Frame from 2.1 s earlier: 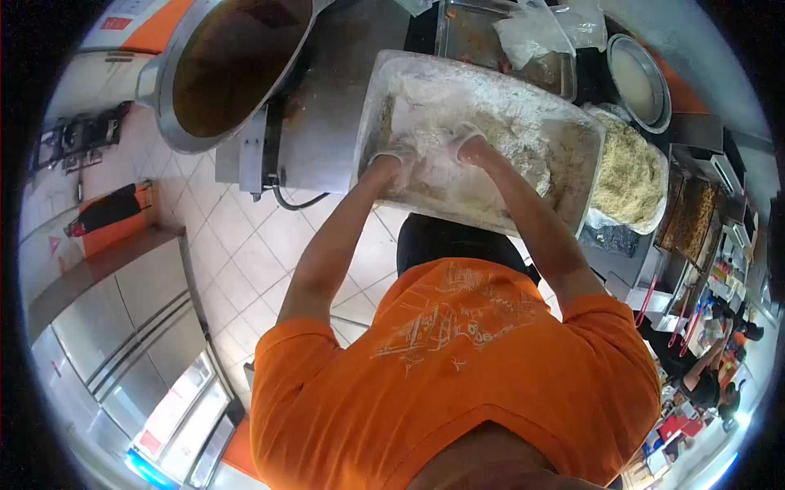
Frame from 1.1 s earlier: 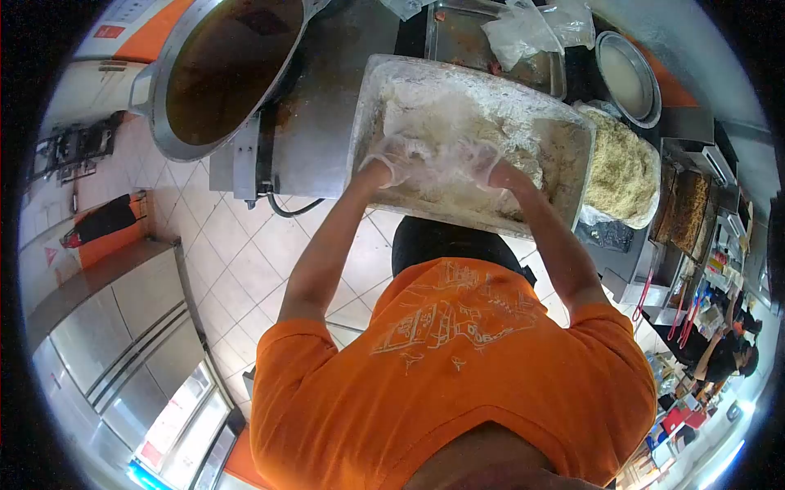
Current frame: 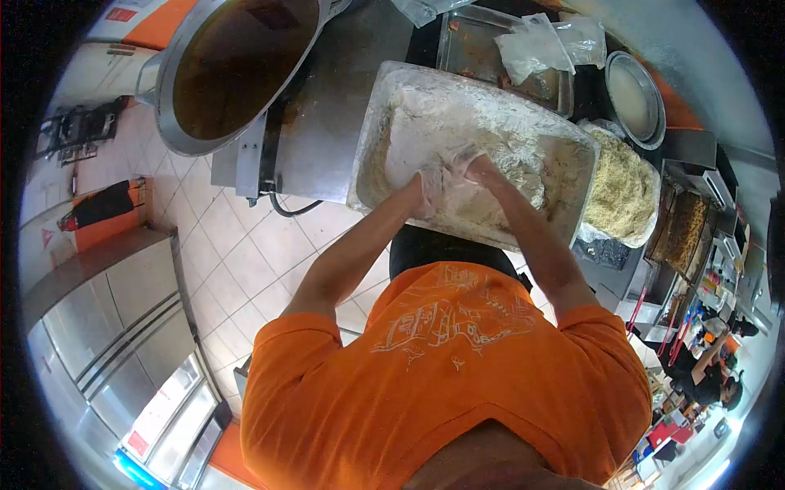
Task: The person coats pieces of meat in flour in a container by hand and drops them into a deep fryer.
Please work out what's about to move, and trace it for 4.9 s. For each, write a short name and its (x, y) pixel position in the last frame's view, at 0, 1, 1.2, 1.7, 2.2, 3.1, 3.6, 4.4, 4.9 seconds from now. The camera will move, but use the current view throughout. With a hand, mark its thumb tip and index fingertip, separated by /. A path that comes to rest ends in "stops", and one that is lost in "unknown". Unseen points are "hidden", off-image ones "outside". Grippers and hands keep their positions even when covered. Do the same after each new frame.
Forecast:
flour-coated piece of meat: (446, 176) (419, 122) (426, 149) (437, 133) (441, 136) (443, 127) (444, 121) (452, 136) (428, 120)
left hand: (452, 181)/(452, 171) (421, 114)/(411, 105) (435, 114)/(439, 111) (429, 118)/(417, 108) (427, 130)/(422, 121) (437, 126)/(442, 109) (429, 126)/(430, 119) (456, 128)/(462, 119) (424, 120)/(418, 111)
right hand: (452, 163)/(445, 147) (424, 131)/(418, 123) (433, 130)/(426, 126) (455, 115)/(449, 114) (450, 129)/(447, 122) (456, 121)/(448, 108) (446, 110)/(439, 99) (464, 118)/(453, 112) (440, 111)/(434, 97)

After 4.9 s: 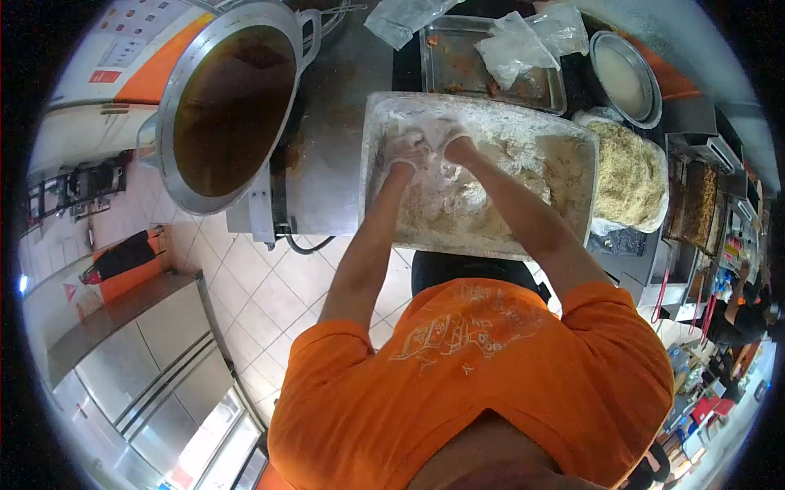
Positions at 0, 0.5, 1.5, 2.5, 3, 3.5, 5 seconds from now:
flour-coated piece of meat: (424, 142) (437, 168) (457, 199) (436, 192) (445, 182) (442, 166) (429, 168)
left hand: (422, 143)/(414, 134) (437, 169)/(426, 159) (451, 180)/(456, 187) (428, 188)/(429, 189) (441, 173)/(433, 151) (424, 173)/(426, 165) (434, 173)/(423, 154)
right hand: (434, 132)/(426, 119) (443, 163)/(446, 163) (457, 191)/(451, 184) (446, 196)/(441, 185) (464, 190)/(458, 179) (463, 190)/(459, 179) (435, 188)/(426, 166)

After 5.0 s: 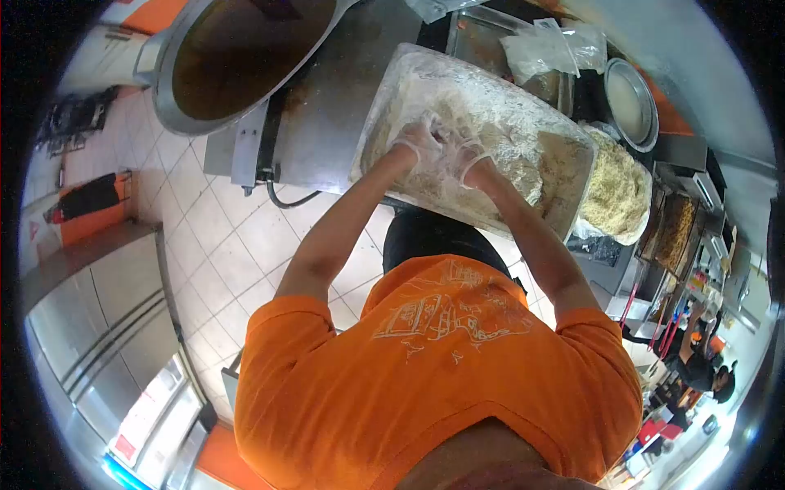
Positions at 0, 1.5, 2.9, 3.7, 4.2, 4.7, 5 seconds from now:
flour-coated piece of meat: (439, 135) (647, 186) hidden hidden hidden hidden hidden
left hand: (443, 140)/(434, 121) (431, 166)/(426, 140) (474, 174)/(476, 155) (468, 150)/(465, 138) (500, 152)/(505, 149) (511, 151)/(509, 142) (478, 131)/(474, 124)
right hand: (443, 154)/(438, 131) (681, 199)/(680, 182) (675, 200)/(677, 190) (509, 158)/(509, 151) (520, 138)/(517, 130) (555, 147)/(551, 139) (558, 151)/(559, 144)

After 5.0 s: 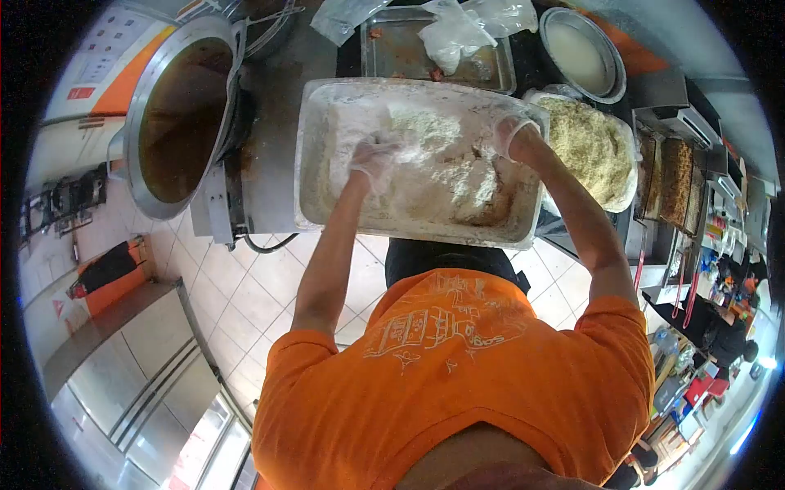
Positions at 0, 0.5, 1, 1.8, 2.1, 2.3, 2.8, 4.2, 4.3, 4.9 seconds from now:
flour-coated piece of meat: hidden (351, 146) (351, 146) (401, 166) (382, 161) (379, 168) (393, 181) (387, 182) stops
left hand: (400, 144)/(397, 137) (361, 186)/(351, 177) (393, 178)/(395, 165) (401, 164)/(409, 167) (368, 186)/(361, 166) (354, 162)/(341, 158) (384, 173)/(384, 170) (376, 181)/(376, 176) (379, 175)/(381, 173) (364, 190)/(358, 180)
right hand: (497, 135)/(497, 126) (429, 140)/(426, 115) (401, 193)/(395, 175) (409, 137)/(401, 127) (409, 158)/(392, 140) (412, 143)/(409, 119) (405, 188)/(398, 181) (397, 181)/(396, 168) (394, 177)/(390, 168) (425, 196)/(427, 191)

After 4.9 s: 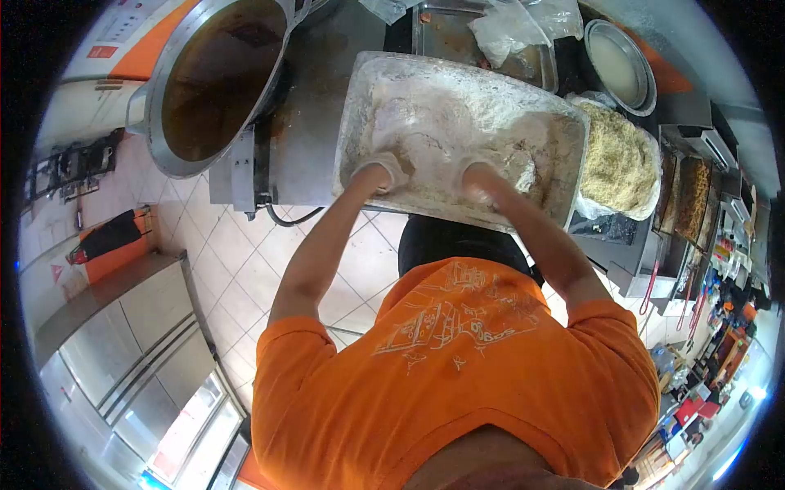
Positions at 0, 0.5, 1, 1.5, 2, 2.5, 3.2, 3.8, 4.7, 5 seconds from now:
flour-coated piece of meat: (429, 164) (429, 153) (429, 157) (426, 147) (428, 173) (451, 162) (445, 118) (459, 126) (449, 127) (444, 122)
left hand: (404, 168)/(398, 158) (415, 134)/(410, 130) (426, 144)/(431, 145) (404, 158)/(408, 149) (423, 166)/(420, 170) (441, 178)/(446, 157) (444, 126)/(446, 123) (447, 97)/(438, 96) (437, 126)/(437, 116) (440, 123)/(434, 109)
right hand: (465, 181)/(465, 177) (441, 162)/(436, 152) (431, 130)/(425, 128) (450, 160)/(443, 145) (430, 174)/(424, 165) (458, 154)/(450, 145) (454, 108)/(457, 101) (487, 121)/(491, 111) (473, 128)/(465, 115) (452, 109)/(450, 96)

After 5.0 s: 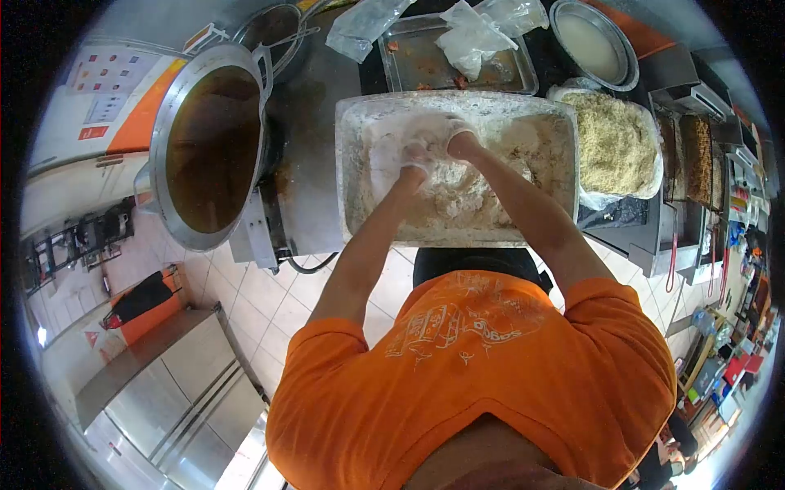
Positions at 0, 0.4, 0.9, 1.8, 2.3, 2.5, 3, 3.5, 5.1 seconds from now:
flour-coated piece of meat: (434, 149) (424, 165) (418, 150) (435, 174) (420, 161) (411, 168) (439, 180) (429, 175) (415, 170)
left hand: (431, 151)/(423, 138) (425, 165)/(419, 147) (414, 167)/(404, 147) (435, 153)/(443, 158) (408, 182)/(410, 161) (402, 167)/(392, 159) (438, 184)/(438, 181) (430, 185)/(432, 171) (401, 166)/(394, 167)
right hand: (439, 137)/(434, 123) (436, 171)/(438, 169) (420, 142)/(418, 126) (430, 163)/(427, 151) (430, 160)/(419, 154) (421, 151)/(416, 131) (435, 168)/(430, 156) (431, 161)/(431, 156) (426, 154)/(419, 148)

